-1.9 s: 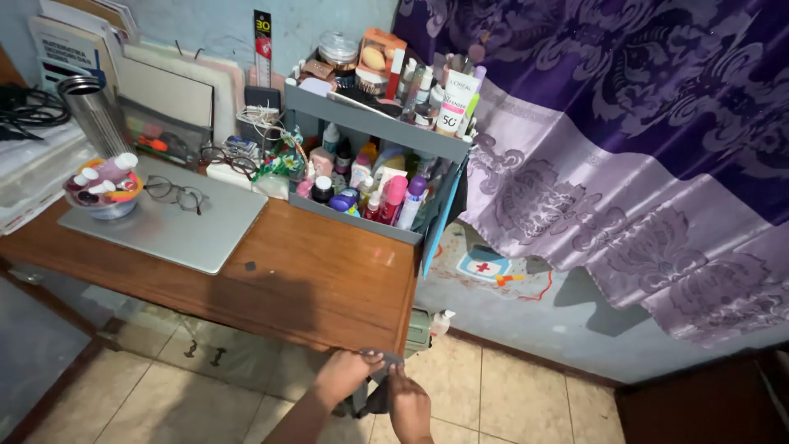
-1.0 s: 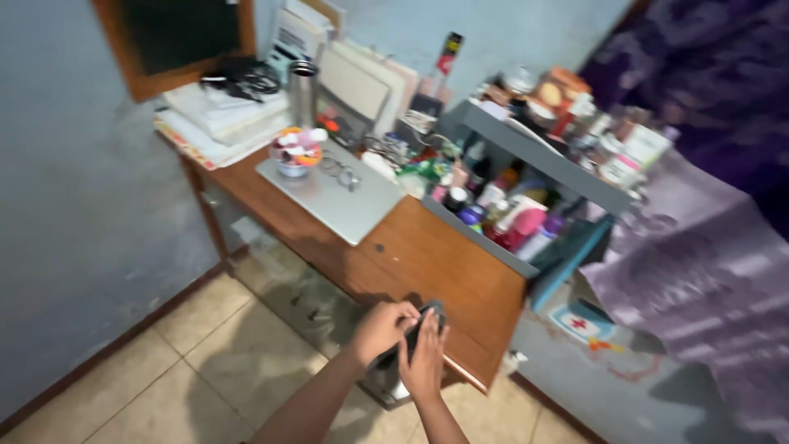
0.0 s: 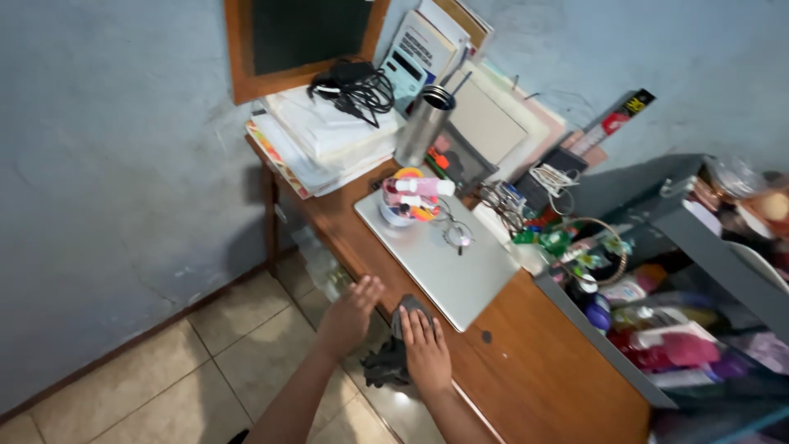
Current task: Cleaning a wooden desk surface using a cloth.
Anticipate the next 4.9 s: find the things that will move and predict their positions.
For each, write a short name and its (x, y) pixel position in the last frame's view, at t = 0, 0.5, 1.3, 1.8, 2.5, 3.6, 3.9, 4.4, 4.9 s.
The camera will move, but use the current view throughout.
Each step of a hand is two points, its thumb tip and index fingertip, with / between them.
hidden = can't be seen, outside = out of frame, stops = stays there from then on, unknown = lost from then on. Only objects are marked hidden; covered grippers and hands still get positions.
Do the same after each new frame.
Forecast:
dark gray cleaning cloth: (397, 348) (350, 288) (300, 235) (295, 216) (320, 253) (427, 367) (472, 416) outside outside
left hand: (365, 311)/(381, 285) (329, 280)/(328, 247) (294, 238)/(286, 211) (288, 224)/(282, 196) (308, 252)/(309, 225) (411, 383)/(416, 348) (459, 432)/(468, 400) outside outside
right hand: (412, 339)/(405, 307) (364, 282)/(353, 252) (312, 236)/(295, 213) (305, 217)/(289, 200) (327, 252)/(314, 229) (439, 378)/(438, 346) (472, 433)/(480, 400) outside outside

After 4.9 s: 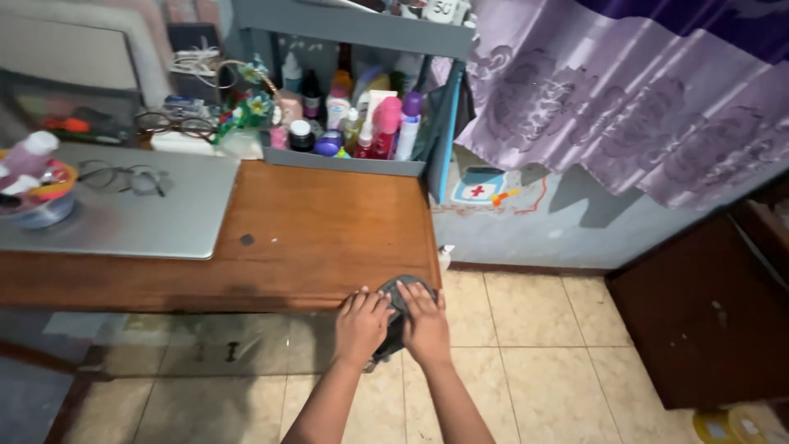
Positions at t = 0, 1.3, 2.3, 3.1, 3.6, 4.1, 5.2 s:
dark gray cleaning cloth: (396, 314) (405, 265) (428, 265) (417, 264) (431, 277) (427, 232) (423, 279)
left hand: (391, 311)/(387, 295) (393, 247)/(391, 222) (435, 249)/(433, 228) (434, 259)/(432, 232) (429, 265)/(426, 236) (441, 247)/(430, 226) (455, 277)/(453, 264)
right hand: (408, 317)/(401, 283) (404, 235)/(403, 213) (423, 244)/(429, 226) (412, 235)/(420, 215) (420, 238)/(428, 214) (426, 236)/(426, 213) (406, 299)/(405, 277)

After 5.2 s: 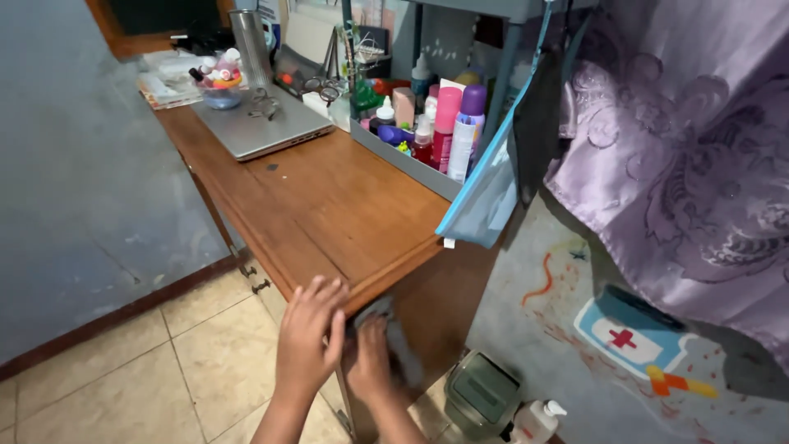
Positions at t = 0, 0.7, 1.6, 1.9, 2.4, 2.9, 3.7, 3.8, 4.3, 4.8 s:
dark gray cleaning cloth: (388, 339) (392, 358) (396, 341) (391, 331) (402, 340) (396, 331) (410, 312) (415, 315) (444, 314) (506, 261)
left hand: (340, 312)/(343, 290) (346, 335)/(329, 322) (369, 384)/(359, 351) (386, 409)/(394, 381) (380, 370)/(394, 335) (381, 383)/(383, 343) (402, 351)/(398, 319) (407, 352)/(402, 321) (424, 327)/(433, 290) (422, 314)/(450, 293)
right hand: (349, 339)/(364, 315) (351, 362)/(358, 334) (396, 327)/(408, 305) (381, 345)/(377, 320) (409, 331)/(410, 313) (377, 343)/(377, 322) (411, 322)/(409, 302) (416, 324)/(414, 305) (458, 289)/(453, 274) (482, 259)/(485, 241)

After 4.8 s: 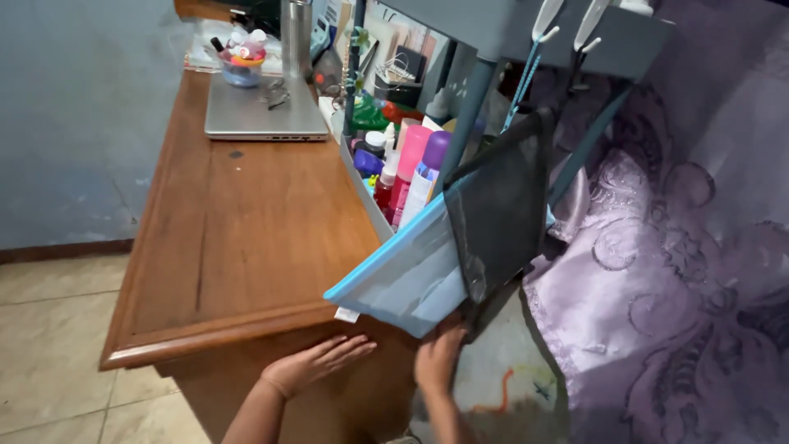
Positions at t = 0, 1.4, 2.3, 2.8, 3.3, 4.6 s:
dark gray cleaning cloth: (459, 343) (397, 378) (407, 372) (402, 367) (416, 368) (434, 360)
left hand: (331, 361)/(370, 351) (332, 358)/(369, 343) (322, 356)/(361, 338) (323, 356)/(361, 336) (326, 355)/(360, 335) (334, 358)/(363, 346)
right hand: (432, 329)/(445, 310) (433, 328)/(448, 308) (433, 327)/(438, 317) (444, 301)/(458, 288) (446, 316)/(458, 300) (434, 319)/(447, 302)

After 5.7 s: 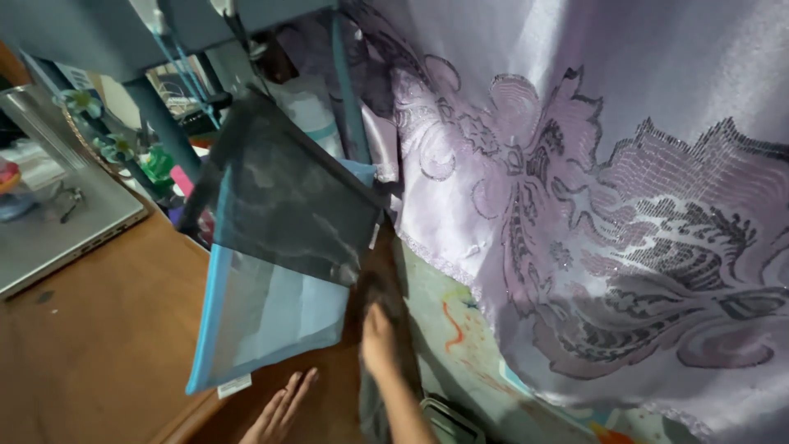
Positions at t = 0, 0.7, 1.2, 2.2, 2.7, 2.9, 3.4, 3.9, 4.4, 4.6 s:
dark gray cleaning cloth: (377, 345) (368, 352) (382, 351) (406, 323) (373, 366) (353, 398) outside outside outside outside
left hand: (295, 404)/(315, 375) (288, 411)/(310, 372) (294, 416)/(314, 378) (300, 413)/(319, 376) (307, 405)/(321, 368) (294, 439)/(306, 397) outside outside outside outside
right hand: (368, 312)/(371, 297) (352, 329)/(356, 310) (344, 334)/(342, 328) (395, 293)/(394, 290) (368, 336)/(366, 329) (346, 355)/(353, 336) (297, 414)/(304, 388) outside outside outside

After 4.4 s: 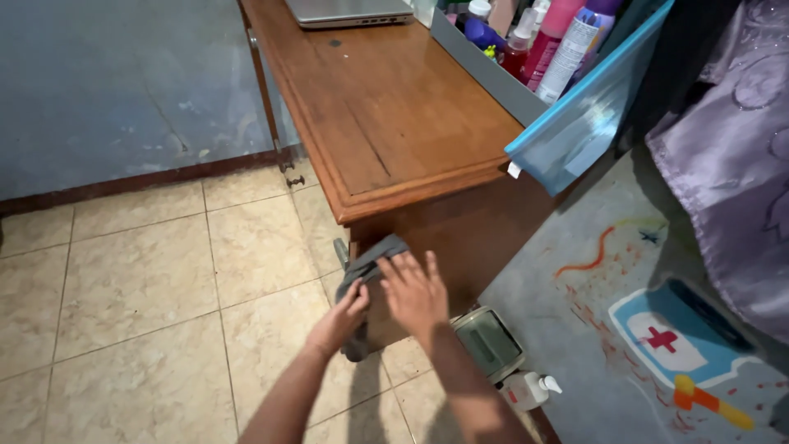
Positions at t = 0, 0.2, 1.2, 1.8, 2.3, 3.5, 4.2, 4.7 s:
dark gray cleaning cloth: (365, 274) (365, 263) (440, 240) (497, 217) (512, 214) (382, 275) (345, 263) (348, 265)
left hand: (353, 321)/(358, 298) (343, 307)/(358, 278) (438, 277)/(440, 245) (473, 251)/(493, 225) (485, 249)/(503, 225) (359, 314)/(381, 286) (340, 302)/(355, 269) (364, 301)/(362, 271)
right hand: (385, 279)/(382, 253) (402, 275)/(403, 249) (482, 251)/(477, 234) (528, 230)/(526, 218) (540, 224)/(538, 221) (395, 288)/(412, 262) (373, 286)/(389, 263) (370, 291)/(387, 264)

